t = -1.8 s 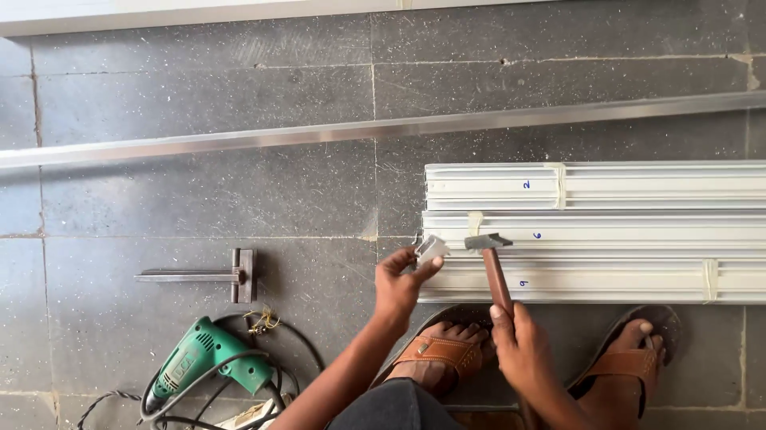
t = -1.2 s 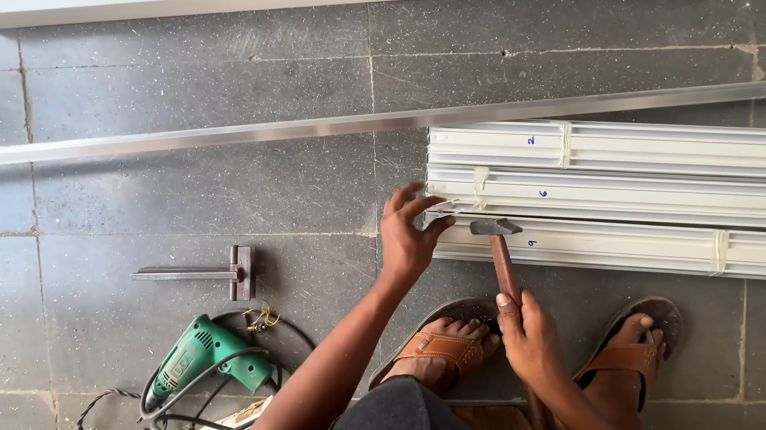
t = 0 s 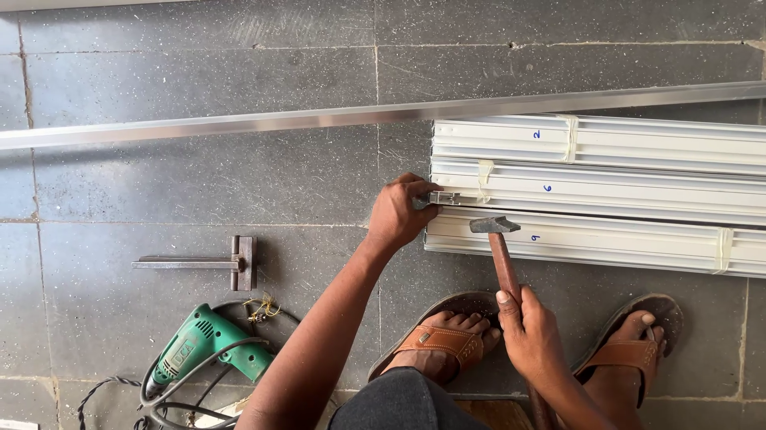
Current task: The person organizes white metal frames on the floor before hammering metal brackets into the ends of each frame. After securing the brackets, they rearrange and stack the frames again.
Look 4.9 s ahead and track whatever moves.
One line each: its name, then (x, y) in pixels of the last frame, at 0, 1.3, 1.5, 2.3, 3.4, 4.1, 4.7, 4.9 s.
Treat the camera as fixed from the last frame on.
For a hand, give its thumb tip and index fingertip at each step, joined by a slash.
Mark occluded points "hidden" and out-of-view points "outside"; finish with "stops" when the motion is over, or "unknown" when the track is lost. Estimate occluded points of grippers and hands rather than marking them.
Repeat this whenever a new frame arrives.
hammer with wooden handle: (511, 296) (505, 270) (523, 274) (514, 279) (511, 287) (507, 273) (516, 274) (515, 275)
small white metal bracket piece: (443, 198) (442, 198) (449, 204) (444, 212) (447, 211) (445, 216) (444, 228) (445, 230)
left hand: (437, 209)/(438, 190) (438, 213)/(438, 190) (442, 214)/(441, 191) (439, 224)/(440, 202) (440, 222)/(439, 203) (439, 228)/(441, 206) (441, 243)/(440, 219) (435, 241)/(438, 220)
right hand: (500, 293)/(501, 306) (487, 270)/(502, 281) (509, 271)/(522, 286) (500, 275)/(512, 288) (493, 283)/(501, 296) (492, 273)/(504, 292) (504, 273)/(512, 287) (503, 274)/(511, 288)

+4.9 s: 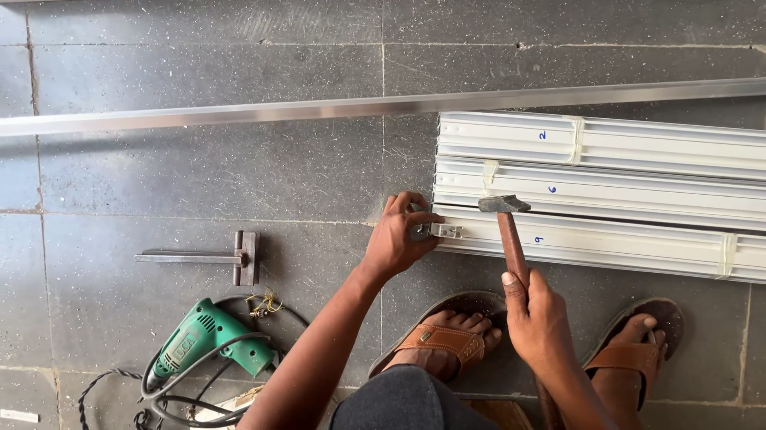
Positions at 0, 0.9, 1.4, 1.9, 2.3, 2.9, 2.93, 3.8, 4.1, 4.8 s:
hammer with wooden handle: (518, 276) (509, 300) (496, 304) (520, 293) (515, 293) (516, 294) (517, 294) (507, 312) (494, 308) (643, 279)
small white metal bracket piece: (448, 231) (447, 230) (444, 232) (447, 249) (445, 241) (446, 243) (447, 242) (440, 241) (440, 244) (393, 205)
left hand: (438, 242)/(441, 220) (434, 242)/(437, 219) (433, 243)/(438, 221) (436, 257)/(440, 232) (447, 254)/(443, 232) (434, 249)/(442, 231) (434, 250)/(442, 231) (430, 248)/(434, 230) (430, 249)/(436, 231) (395, 216)/(383, 198)
right hand: (506, 275)/(513, 290) (497, 303)/(509, 312) (481, 304)/(494, 312) (504, 291)/(517, 302) (501, 291)/(513, 302) (502, 291)/(514, 302) (502, 291)/(514, 301) (493, 314)/(507, 322) (482, 310)/(498, 312) (645, 295)/(644, 268)

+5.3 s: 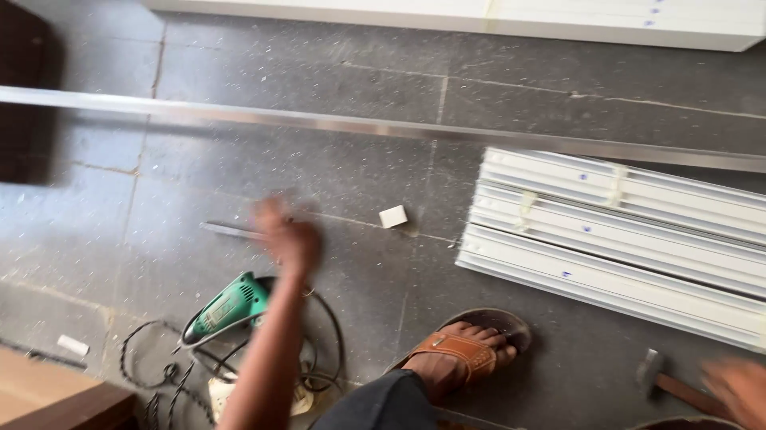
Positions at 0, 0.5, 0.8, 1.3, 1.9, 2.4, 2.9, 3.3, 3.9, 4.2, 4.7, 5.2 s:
hammer with wooden handle: (704, 404) (730, 402) stops
dark steel plier-like hand tool: (254, 235) (311, 233) (531, 239) (589, 268) (590, 304) (620, 296) (616, 307) (567, 300) (652, 290) (649, 273) (601, 253) (566, 244)
left hand: (309, 222)/(281, 209) (309, 240)/(306, 238) (442, 218)/(445, 254) (482, 241)/(466, 273) (467, 271)/(464, 223) (471, 267)/(480, 217) (465, 282)/(486, 241) (458, 279)/(476, 265) (452, 246)/(430, 199) (455, 230)/(426, 175) (481, 231)/(473, 176) (466, 234)/(478, 182)
right hand: (691, 375)/(686, 350) (505, 297)/(535, 221) stops

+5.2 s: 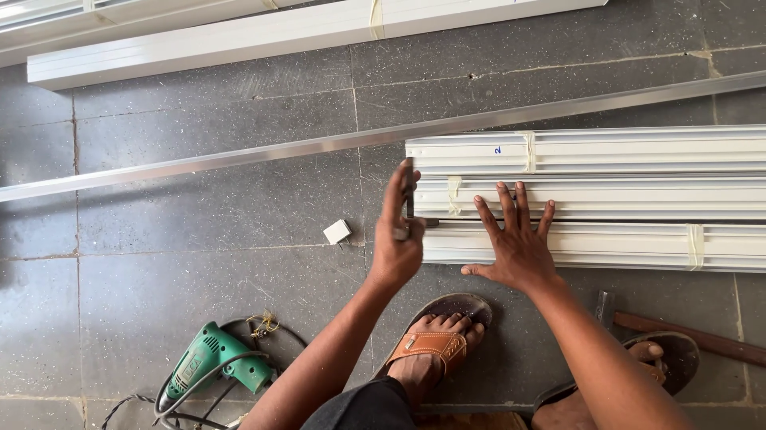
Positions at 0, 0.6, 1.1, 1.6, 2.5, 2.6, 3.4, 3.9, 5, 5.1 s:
dark steel plier-like hand tool: (409, 207) (410, 213) (409, 214) (387, 177) (411, 202) (413, 195) (404, 174) (409, 158) (346, 159) (348, 169)
left hand: (409, 222)/(406, 170) (408, 229)/(422, 204) (408, 228)/(417, 194) (394, 190)/(365, 134) (410, 214)/(418, 180) (415, 210)/(417, 167) (410, 190)/(386, 131) (412, 173)/(403, 124) (353, 176)/(312, 120) (353, 185)/(315, 134)
right hand: (464, 277)/(479, 199) (464, 276)/(478, 198) (464, 278)/(478, 199) (463, 279)/(479, 199) (464, 278)/(478, 199) (464, 278)/(478, 199) (464, 280)/(479, 199) (462, 279)/(477, 199) (457, 269)/(482, 190) (454, 256)/(485, 189)

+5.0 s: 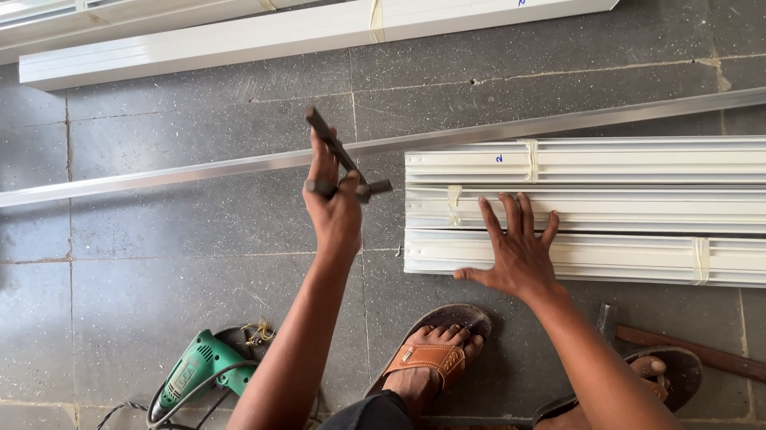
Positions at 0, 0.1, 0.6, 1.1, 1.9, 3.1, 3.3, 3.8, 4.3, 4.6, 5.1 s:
dark steel plier-like hand tool: (346, 166) (348, 176) (366, 186) (385, 192) (414, 199) (431, 154) (420, 157) (413, 156) (406, 143) (403, 131) (421, 142)
white frame bundle marked 2: (579, 160) (579, 160) (580, 163) (577, 186) stops
left hand: (353, 183)/(312, 127) (353, 193)/(315, 140) (367, 203)/(338, 148) (390, 201)/(361, 153) (411, 213)/(421, 183) (426, 170)/(423, 106) (418, 171)/(424, 123) (412, 176)/(422, 135) (404, 159)/(367, 86) (405, 152)/(376, 78) (415, 164)/(414, 105)
right hand: (457, 277)/(483, 198) (454, 264)/(487, 196) (486, 213)/(508, 185) (477, 238)/(503, 210) stops

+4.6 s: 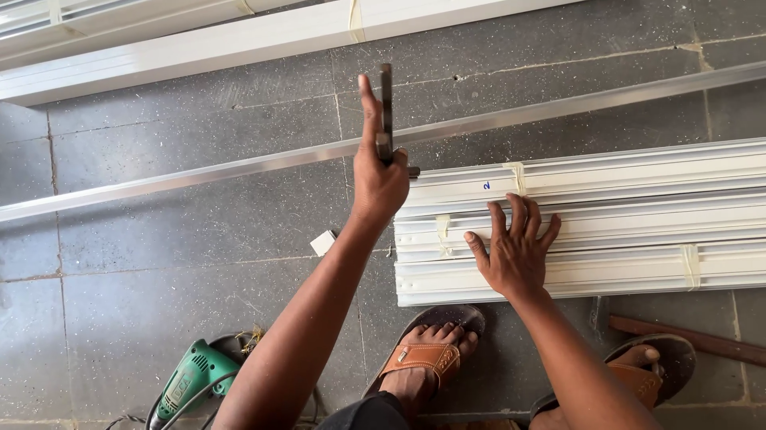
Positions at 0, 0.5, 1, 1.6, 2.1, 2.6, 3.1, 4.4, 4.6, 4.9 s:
dark steel plier-like hand tool: (387, 134) (405, 143) (401, 144) (394, 156) (382, 148) (384, 155) (369, 145) (398, 153) (402, 174) (406, 181)
left hand: (391, 154)/(356, 82) (402, 165)/(396, 107) (402, 171)/(399, 113) (394, 182)/(390, 121) (384, 176)/(363, 101) (379, 182)/(378, 126) (379, 167)/(338, 104) (406, 172)/(373, 111) (410, 188)/(378, 127) (412, 195)/(383, 136)

